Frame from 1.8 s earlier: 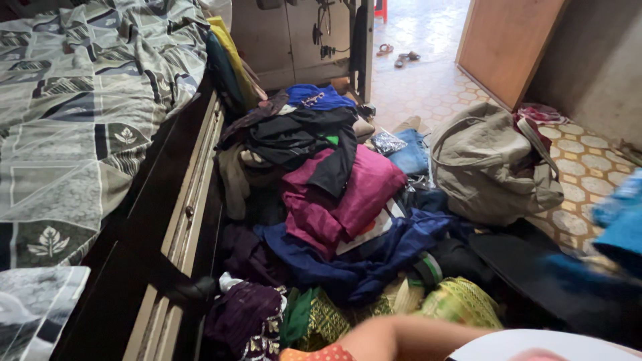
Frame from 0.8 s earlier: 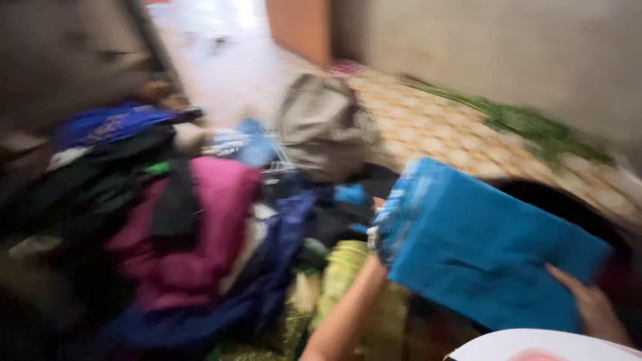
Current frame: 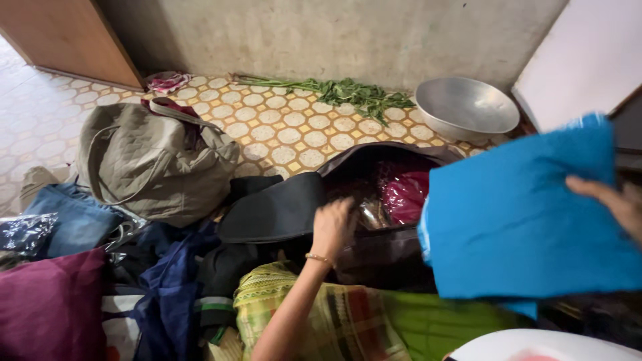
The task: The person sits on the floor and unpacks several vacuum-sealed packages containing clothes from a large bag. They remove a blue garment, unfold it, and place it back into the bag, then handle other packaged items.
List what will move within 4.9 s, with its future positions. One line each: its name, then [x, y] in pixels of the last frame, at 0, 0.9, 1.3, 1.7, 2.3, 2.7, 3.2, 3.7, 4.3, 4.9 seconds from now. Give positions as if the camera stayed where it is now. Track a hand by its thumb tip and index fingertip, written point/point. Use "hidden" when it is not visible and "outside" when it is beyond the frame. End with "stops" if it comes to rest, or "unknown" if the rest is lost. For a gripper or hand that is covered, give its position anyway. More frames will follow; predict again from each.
folded turquoise cloth: [522, 216] [448, 116] outside outside outside outside stops
clear blue-trimmed zip pouch of patterned clothes: hidden outside outside outside outside outside outside [611, 263] [430, 260] [425, 269]
dark teal patterned blouse: hidden hidden hidden outside outside outside outside [608, 244] [423, 250] [428, 260]
large brown duffel bag: [386, 211] [387, 227] [378, 189] [425, 195] [436, 189] [440, 189] [455, 196] [410, 179] stops
left hand: [355, 218]/[351, 207] [337, 207]/[333, 190] [336, 198]/[334, 192] [440, 217]/[442, 209] [440, 243]/[445, 237] [455, 245]/[459, 242] [472, 248]/[477, 243] [493, 233]/[475, 202] [377, 237]/[373, 241] [380, 201]/[374, 203]
right hand: [568, 187]/[570, 186] [501, 51]/[495, 48] outside outside outside outside outside outside [522, 262]/[511, 261] [507, 225]/[499, 224]

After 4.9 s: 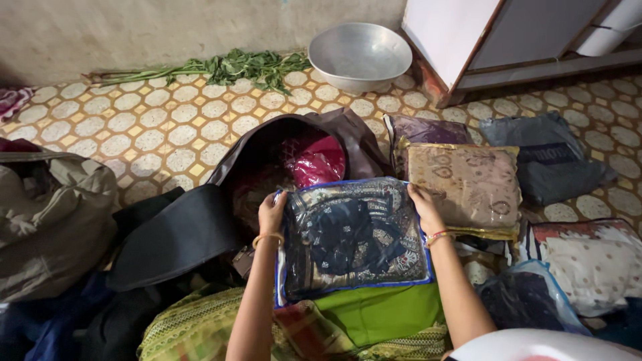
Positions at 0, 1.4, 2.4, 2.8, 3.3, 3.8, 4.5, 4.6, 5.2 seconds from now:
clear blue-trimmed zip pouch of patterned clothes: [353, 239] [361, 234] [340, 187] [344, 188] [346, 181] [348, 187] [345, 196] [350, 198] [354, 200]
dark teal patterned blouse: [348, 236] [354, 241] [343, 185] [344, 185] [348, 179] [348, 187] [345, 198] [348, 194] [352, 196]
left hand: [283, 192]/[280, 194] [281, 198]/[286, 200] [302, 260]/[294, 265] [297, 261]/[292, 264] [312, 239]/[315, 247] [319, 258]/[323, 266] [310, 270]/[304, 273] [313, 273]/[304, 275] [361, 248]/[360, 245]
right hand: [408, 183]/[403, 182] [434, 184]/[431, 181] [360, 218]/[367, 198] [311, 274]/[310, 260] [320, 248]/[321, 246] [324, 263]/[332, 268] [408, 253]/[414, 257] [431, 253]/[437, 257] [496, 302]/[486, 291]

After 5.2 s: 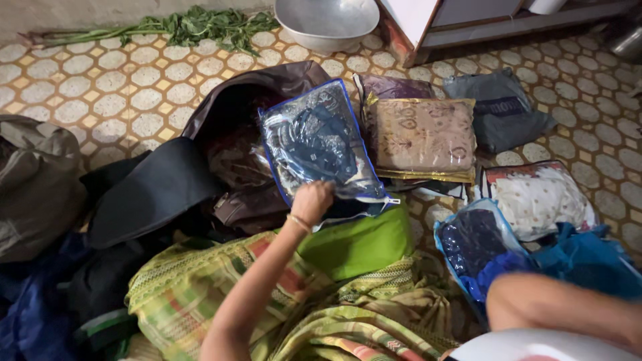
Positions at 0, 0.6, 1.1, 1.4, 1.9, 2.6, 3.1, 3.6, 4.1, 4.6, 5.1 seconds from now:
clear blue-trimmed zip pouch of patterned clothes: [321, 150] [317, 161] [313, 157] [318, 153] [318, 156] [297, 149] [317, 159] [317, 128] stops
dark teal patterned blouse: [319, 147] [317, 153] [310, 146] [320, 146] [338, 179] [343, 173] [308, 181] [309, 175] [334, 168] [328, 168] [326, 168]
left hand: [329, 193]/[328, 191] [323, 189]/[333, 184] [330, 202]/[336, 192] [337, 214]/[347, 200] [340, 220]/[348, 204] [275, 166]/[311, 162] [273, 181]/[294, 174] [264, 186]/[291, 179] [292, 186]/[293, 176] [270, 176]/[265, 162] [289, 175]/[281, 165]
right hand: [439, 214]/[433, 210] [440, 225]/[431, 214] [316, 190]/[314, 164] [308, 182]/[308, 153] [345, 223]/[339, 208] [394, 190]/[380, 165] [341, 178]/[338, 173] [283, 201]/[291, 172] [354, 157]/[346, 160] [385, 156]/[373, 156] [371, 164]/[372, 161]

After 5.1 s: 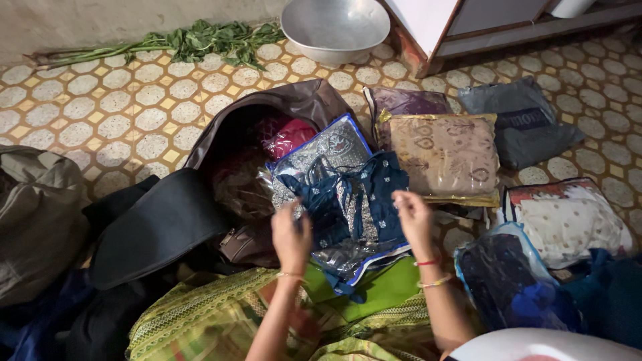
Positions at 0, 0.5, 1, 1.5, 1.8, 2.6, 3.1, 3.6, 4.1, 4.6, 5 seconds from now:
left hand: [307, 212]/[298, 201] [342, 188]/[335, 188] [344, 195]/[349, 201] [367, 201]/[361, 202] [379, 209]/[375, 199] [379, 200]/[384, 189] [376, 209]/[375, 204] [373, 202]/[375, 204] [393, 204]/[381, 187] [394, 193]/[382, 197] [381, 189]/[386, 204]
right hand: [395, 198]/[396, 193] [367, 212]/[373, 210] [399, 206]/[399, 202] [372, 211]/[378, 203] [395, 201]/[398, 199] [415, 197]/[414, 193] [415, 194]/[414, 195] [414, 194]/[418, 202] [414, 198]/[415, 202] [401, 208]/[414, 201] [408, 206]/[411, 207]

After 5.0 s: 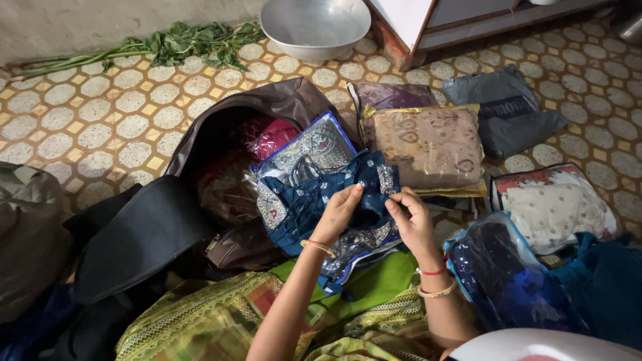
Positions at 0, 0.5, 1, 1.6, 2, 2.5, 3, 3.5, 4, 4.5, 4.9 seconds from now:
left hand: [360, 187]/[366, 201] [357, 188]/[367, 201] [376, 210]/[370, 201] [375, 205]/[373, 203] [375, 202]/[370, 201] [367, 199]/[363, 195] [361, 199]/[359, 199] [327, 189]/[325, 178] [370, 201]/[373, 174] [373, 202]/[369, 196] [370, 199]/[367, 197]
right hand: [386, 202]/[390, 203] [386, 206]/[388, 203] [384, 208]/[389, 207] [389, 206]/[389, 208] [387, 205]/[389, 206] [390, 205]/[393, 204] [395, 202]/[397, 202] [385, 206]/[397, 183] [378, 214]/[377, 201] [374, 209]/[382, 199] [384, 198]/[382, 197]

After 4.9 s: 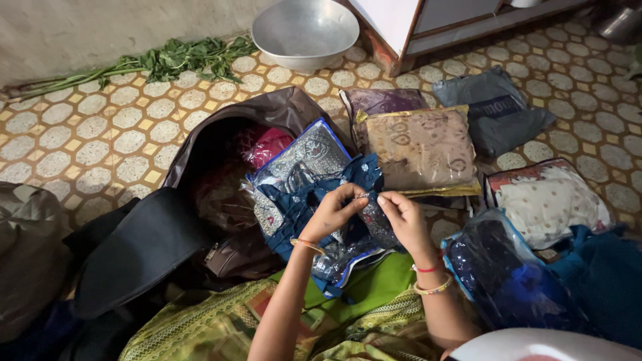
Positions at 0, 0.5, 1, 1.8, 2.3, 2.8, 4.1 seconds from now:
dark teal patterned blouse: [323, 206] [322, 205] [323, 207] [328, 206] [325, 207] [321, 208] [358, 209]
left hand: [366, 202]/[362, 200] [366, 201]/[362, 199] [365, 200]/[362, 198] [340, 223]/[329, 213] [333, 244]/[318, 230] [322, 242]/[310, 248] [298, 234]/[277, 215]
right hand: [380, 200]/[377, 199] [378, 199]/[379, 202] [382, 199]/[381, 199] [384, 200]/[384, 199] [343, 209]/[345, 210] [341, 215]/[338, 212] [443, 204]/[444, 199]

